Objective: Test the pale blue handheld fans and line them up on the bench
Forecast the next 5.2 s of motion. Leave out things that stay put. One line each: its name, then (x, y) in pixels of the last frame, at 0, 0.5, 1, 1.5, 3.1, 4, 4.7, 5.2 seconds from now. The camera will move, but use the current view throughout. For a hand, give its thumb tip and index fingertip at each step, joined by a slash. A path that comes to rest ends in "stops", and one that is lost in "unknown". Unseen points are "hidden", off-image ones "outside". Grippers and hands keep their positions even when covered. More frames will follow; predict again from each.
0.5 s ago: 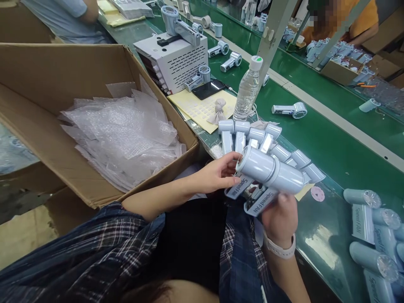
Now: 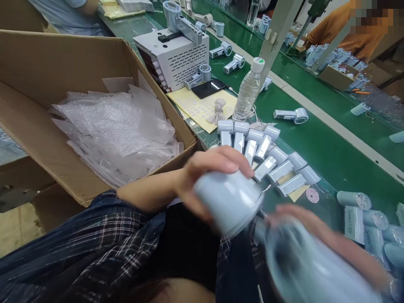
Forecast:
pale blue handheld fan: (229, 200) (226, 129) (323, 190) hidden hidden hidden hidden hidden
pale blue handheld fan: (293, 194) (309, 202) (323, 210) hidden hidden hidden hidden hidden
pale blue handheld fan: (266, 83) (266, 83) (266, 83) (266, 83) hidden (263, 168) (243, 136) (245, 143)
pale blue handheld fan: (292, 115) (292, 115) (292, 115) (292, 115) hidden (298, 197) (266, 133) (267, 139)
white charging cable: hidden (257, 190) (257, 190) (257, 190) (257, 190) hidden (238, 183) (243, 185)
left hand: (213, 193)/(231, 163) (261, 163)/(260, 118) (320, 208)/(333, 176) (251, 180)/(257, 180) (200, 158)/(200, 163) (267, 155)/(273, 171) (223, 126)/(249, 147) (234, 138)/(250, 155)

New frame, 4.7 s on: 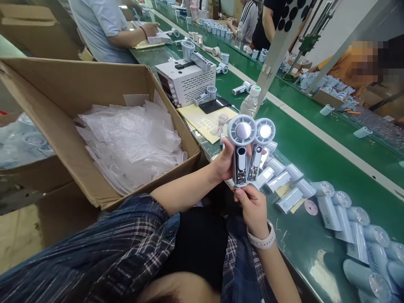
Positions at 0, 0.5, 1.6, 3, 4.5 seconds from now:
pale blue handheld fan: (241, 147) (245, 154) (239, 154) (248, 169) (245, 170)
pale blue handheld fan: (260, 145) (266, 150) (263, 151) (273, 179) (280, 187)
white charging cable: (236, 190) (241, 193) (250, 192) hidden hidden
left hand: (224, 137)/(246, 156) (232, 147)/(247, 163) (229, 145)/(249, 156) (248, 189)/(247, 179) (248, 183)/(249, 177)
right hand: (235, 187)/(232, 196) (249, 185)/(239, 197) (258, 193)/(250, 199) (263, 197)/(261, 188) (269, 197)/(262, 191)

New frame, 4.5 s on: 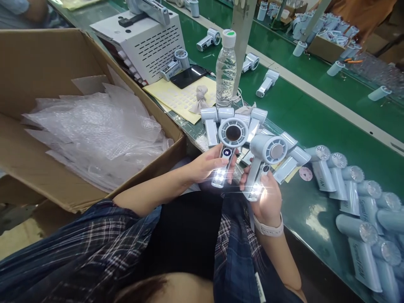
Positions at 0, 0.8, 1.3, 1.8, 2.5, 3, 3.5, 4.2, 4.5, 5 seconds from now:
pale blue handheld fan: (229, 147) hidden hidden hidden (225, 149) (233, 155) (230, 158) (236, 160) (236, 160) (222, 186)
pale blue handheld fan: (264, 162) (260, 164) (261, 163) (261, 158) (261, 167) (261, 167) (262, 171) (263, 170) (265, 171) (257, 191)
right hand: (261, 172)/(254, 167) (258, 174)/(249, 171) (260, 173)/(251, 170) (258, 172)/(250, 169) (268, 167)/(249, 170) (263, 172)/(255, 166) (272, 167)/(250, 172) (268, 166)/(263, 160) (267, 172)/(262, 160) (247, 191)/(260, 170)

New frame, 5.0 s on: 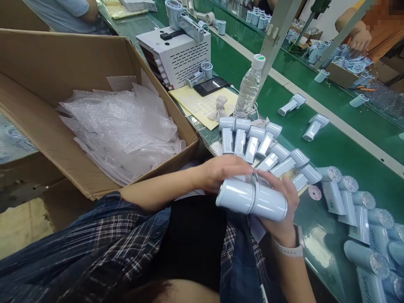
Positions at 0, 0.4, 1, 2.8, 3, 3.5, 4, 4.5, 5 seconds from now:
pale blue handheld fan: (237, 194) (244, 189) (252, 184) hidden hidden hidden hidden hidden hidden
pale blue handheld fan: (270, 203) (268, 196) (267, 188) hidden hidden hidden hidden hidden hidden
pale blue handheld fan: (292, 104) (292, 104) (292, 104) (310, 96) (295, 93) (263, 158) (261, 135) (260, 134) (247, 129)
pale blue handheld fan: (316, 126) (316, 126) (316, 126) (319, 112) (306, 98) (269, 160) (267, 129) (269, 130) (262, 130)
white charging cable: (262, 186) (262, 186) (262, 186) (262, 186) (262, 186) (267, 192) (258, 179) (250, 178) (250, 175)

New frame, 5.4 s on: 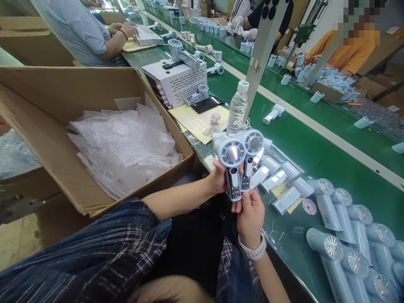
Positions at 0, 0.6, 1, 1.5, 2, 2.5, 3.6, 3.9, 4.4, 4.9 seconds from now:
pale blue handheld fan: (231, 163) (237, 166) (247, 170) (248, 175) (247, 175) (244, 172) (242, 172) (241, 173) (242, 173) (247, 179)
pale blue handheld fan: (251, 156) (253, 150) (289, 190) (278, 187) (274, 188) (271, 187) (271, 190) (272, 189) (271, 192) (267, 196)
white charging cable: (242, 195) (250, 200) stops
left hand: (212, 161)/(238, 174) (239, 176)/(248, 171) (245, 170)/(251, 183) (249, 198)/(247, 183) (248, 194)/(247, 183) (245, 188)/(244, 179) (245, 192)/(241, 180) (242, 193)/(242, 181) (248, 194)/(241, 175) (239, 182)/(239, 174)
right hand: (246, 190)/(242, 202) (266, 196)/(269, 186) (268, 204)/(271, 192) (265, 201)/(263, 192) (260, 200)/(259, 192) (264, 197)/(260, 192) (267, 198)/(261, 193) (267, 198)/(260, 194) (277, 199)/(261, 195) (273, 199)/(263, 194)

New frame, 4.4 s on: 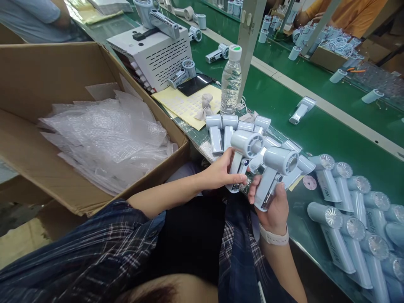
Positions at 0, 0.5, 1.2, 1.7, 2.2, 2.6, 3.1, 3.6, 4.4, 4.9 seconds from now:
pale blue handheld fan: (242, 157) (248, 162) (241, 160) (247, 167) (245, 167) (243, 166) (232, 179) (209, 132) hidden hidden
pale blue handheld fan: (274, 173) (270, 177) (271, 178) (272, 178) (267, 179) (270, 178) (268, 207) (320, 213) (381, 220) hidden
pale blue handheld fan: (299, 172) (299, 172) (299, 172) (299, 172) (299, 172) (299, 172) (299, 172) (299, 172) (297, 172) (283, 155)
left hand: (251, 177)/(241, 158) (240, 166)/(239, 158) (237, 166)/(244, 161) (240, 177)/(238, 164) (239, 174)/(236, 164) (242, 173)/(239, 164) (232, 195)/(235, 175) (206, 124)/(205, 106) (288, 199)/(293, 189) (265, 178)/(273, 152)
right hand: (281, 180)/(264, 177) (276, 180)/(266, 175) (279, 179)/(264, 174) (277, 176)/(271, 167) (274, 176)/(262, 172) (275, 181)/(270, 165) (261, 206)/(274, 186) unknown

